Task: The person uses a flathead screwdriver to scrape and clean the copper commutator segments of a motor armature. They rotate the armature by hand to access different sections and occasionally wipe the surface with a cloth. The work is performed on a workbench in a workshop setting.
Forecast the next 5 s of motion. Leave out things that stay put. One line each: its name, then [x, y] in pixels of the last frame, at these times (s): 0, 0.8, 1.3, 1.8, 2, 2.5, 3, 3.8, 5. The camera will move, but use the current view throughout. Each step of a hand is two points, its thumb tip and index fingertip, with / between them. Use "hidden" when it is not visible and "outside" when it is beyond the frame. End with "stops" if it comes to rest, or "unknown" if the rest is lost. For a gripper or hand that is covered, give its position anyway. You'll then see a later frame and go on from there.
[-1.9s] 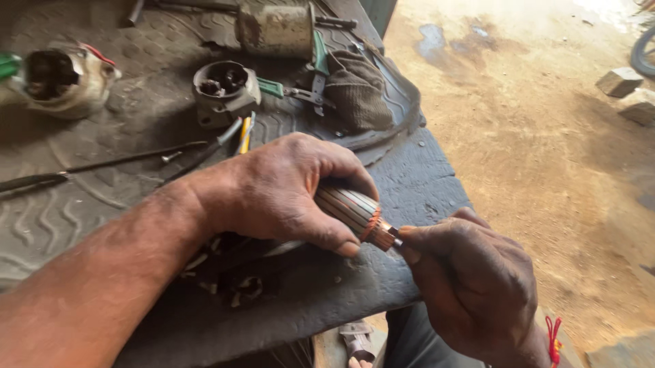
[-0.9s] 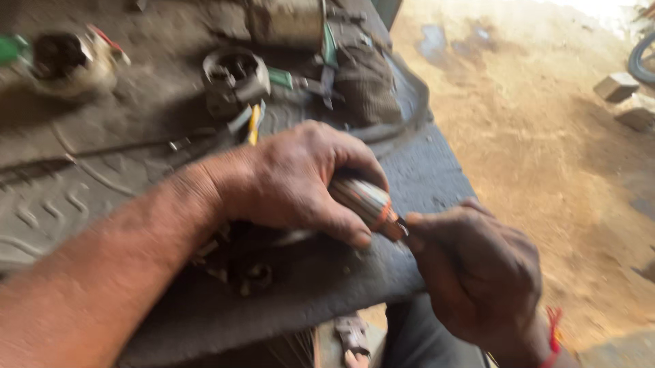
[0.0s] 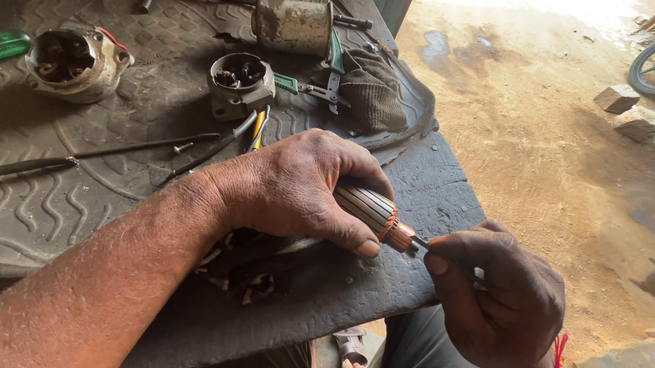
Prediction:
thin flat metal scraper blade: [422, 243] [417, 238] [409, 234] [410, 236] [411, 237] [406, 239] [428, 245] [427, 240] [413, 237]
left hand: [367, 259]/[384, 205] [370, 256]/[385, 210] [370, 259]/[385, 211] [371, 256]/[385, 212] [371, 257]/[388, 213] [372, 261]/[388, 210] [369, 260]/[387, 207] [379, 250]/[389, 212] [382, 245]/[390, 212]
right hand: [436, 251]/[443, 247] [430, 243]/[431, 239] [423, 242]/[423, 239] [422, 237]/[425, 233] [424, 244]/[425, 238] [424, 244]/[418, 241] [444, 249]/[443, 247] [441, 245]/[441, 246] [428, 243]/[429, 238]

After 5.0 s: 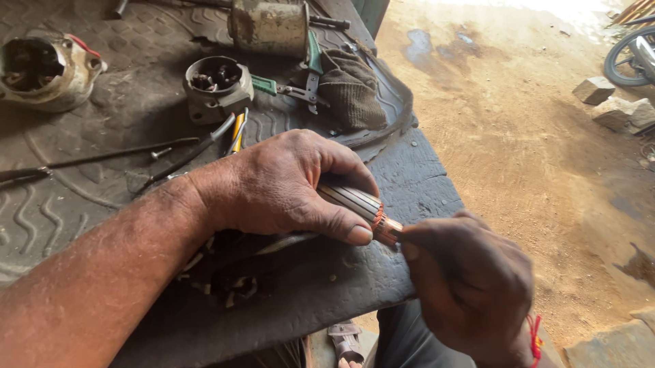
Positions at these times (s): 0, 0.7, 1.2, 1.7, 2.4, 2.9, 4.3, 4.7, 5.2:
thin flat metal scraper blade: [397, 234] [399, 231] [398, 235] [411, 229] [424, 218] [415, 236] [402, 227] [400, 226] [392, 220]
left hand: [365, 244]/[374, 210] [364, 245]/[373, 210] [367, 246]/[375, 212] [373, 241]/[380, 200] [351, 258]/[369, 206] stops
right hand: [412, 240]/[413, 235] [411, 236]/[412, 235] [412, 239]/[414, 236] [426, 238]/[426, 233] [438, 240]/[430, 223] [427, 246]/[432, 244] [410, 232]/[412, 230] [408, 234]/[409, 228] [403, 226]/[405, 227]

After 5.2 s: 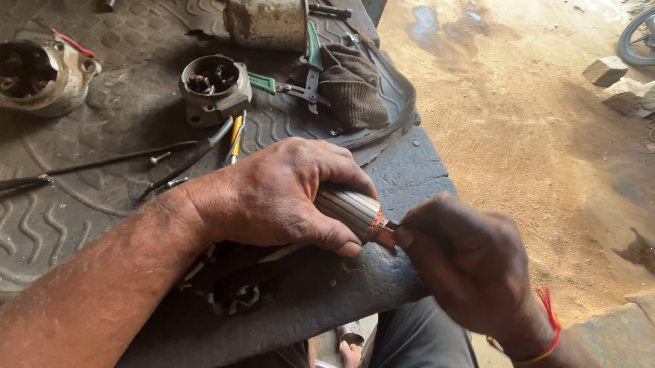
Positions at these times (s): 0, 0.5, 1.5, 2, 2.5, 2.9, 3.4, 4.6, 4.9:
thin flat metal scraper blade: [394, 226] [396, 230] [397, 229] [398, 230] [397, 235] [454, 264] [408, 236] [400, 226] [398, 224]
left hand: [354, 263]/[374, 208] [354, 262]/[372, 208] [354, 260]/[372, 211] [355, 261]/[372, 210] [356, 259]/[371, 211] [351, 259]/[369, 209] [352, 258]/[370, 213] [361, 248]/[365, 205] [360, 248]/[363, 202]
right hand: [405, 232]/[407, 234] [406, 235]/[408, 234] [406, 237]/[408, 230] [406, 236]/[408, 232] [404, 244]/[410, 246] [453, 270]/[460, 271] [417, 244]/[419, 241] [406, 232]/[410, 228] [403, 234]/[408, 230]

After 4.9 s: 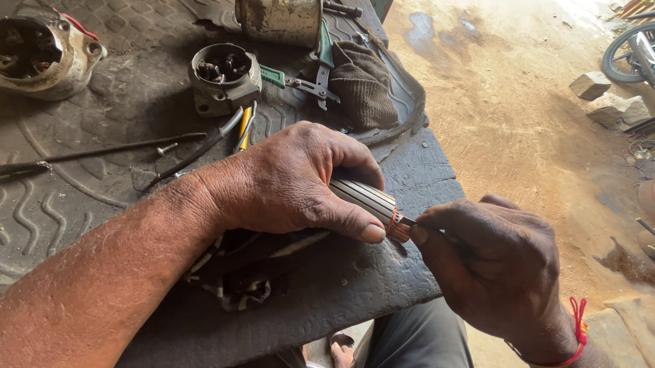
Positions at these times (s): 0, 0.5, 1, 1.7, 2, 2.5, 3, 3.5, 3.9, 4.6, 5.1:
thin flat metal scraper blade: [409, 222] [412, 222] [427, 234] [418, 224] [410, 226] [407, 225] [447, 234] [414, 228] [409, 230] stops
left hand: [376, 244]/[375, 199] [377, 241]/[375, 199] [376, 234]/[376, 199] [380, 237]/[378, 201] [376, 237]/[375, 201] [376, 234]/[374, 201] [385, 231]/[381, 207] stops
right hand: [415, 232]/[420, 228] [416, 233]/[422, 229] [438, 244]/[446, 250] [426, 231]/[432, 226] [416, 234]/[420, 230] [414, 238]/[421, 236] [459, 246]/[464, 245] [421, 234]/[427, 233] [413, 237]/[421, 237] [408, 236]/[419, 239] [414, 244]/[419, 242]

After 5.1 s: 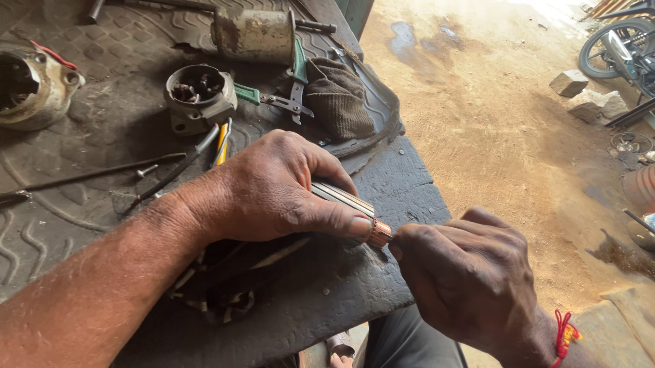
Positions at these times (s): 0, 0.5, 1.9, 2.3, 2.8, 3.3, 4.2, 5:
thin flat metal scraper blade: [388, 237] [443, 251] [385, 230] [434, 250] [395, 226] [386, 225] [382, 224] [406, 234]
left hand: [364, 237]/[353, 214] [363, 226]/[340, 200] [367, 221]/[347, 202] [357, 211]/[339, 204] [366, 207]/[342, 192] [370, 207]/[342, 194] [369, 206]/[340, 195] [367, 186]/[328, 187]
right hand: [396, 249]/[401, 247] [452, 259]/[458, 260] [393, 238]/[394, 234] [444, 253]/[441, 253] [411, 230]/[405, 225] [399, 232]/[397, 225] [394, 231]/[392, 225] [419, 245]/[420, 240]

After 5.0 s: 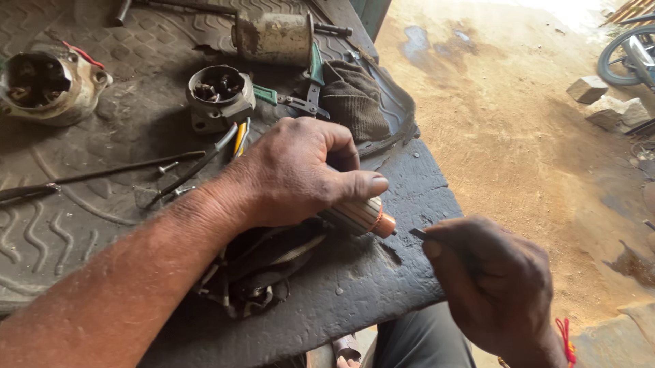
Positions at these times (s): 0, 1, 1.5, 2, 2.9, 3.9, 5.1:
motor armature with copper commutator: [353, 205] [359, 189] [357, 188] [357, 188] [351, 187] stops
thin flat metal scraper blade: [421, 234] [404, 214] [398, 217] [395, 214] [417, 217] [394, 218] [395, 214]
left hand: [383, 186]/[343, 187] [375, 213]/[361, 186] [369, 214]/[357, 187] [372, 214]/[357, 187] [370, 202]/[354, 187] [371, 209]/[352, 186] [369, 195]/[350, 186]
right hand: [435, 244]/[435, 240] [417, 221]/[417, 219] [412, 224]/[413, 219] [409, 224]/[408, 217] [432, 229]/[430, 224] [405, 229]/[406, 224] [409, 226]/[407, 221]

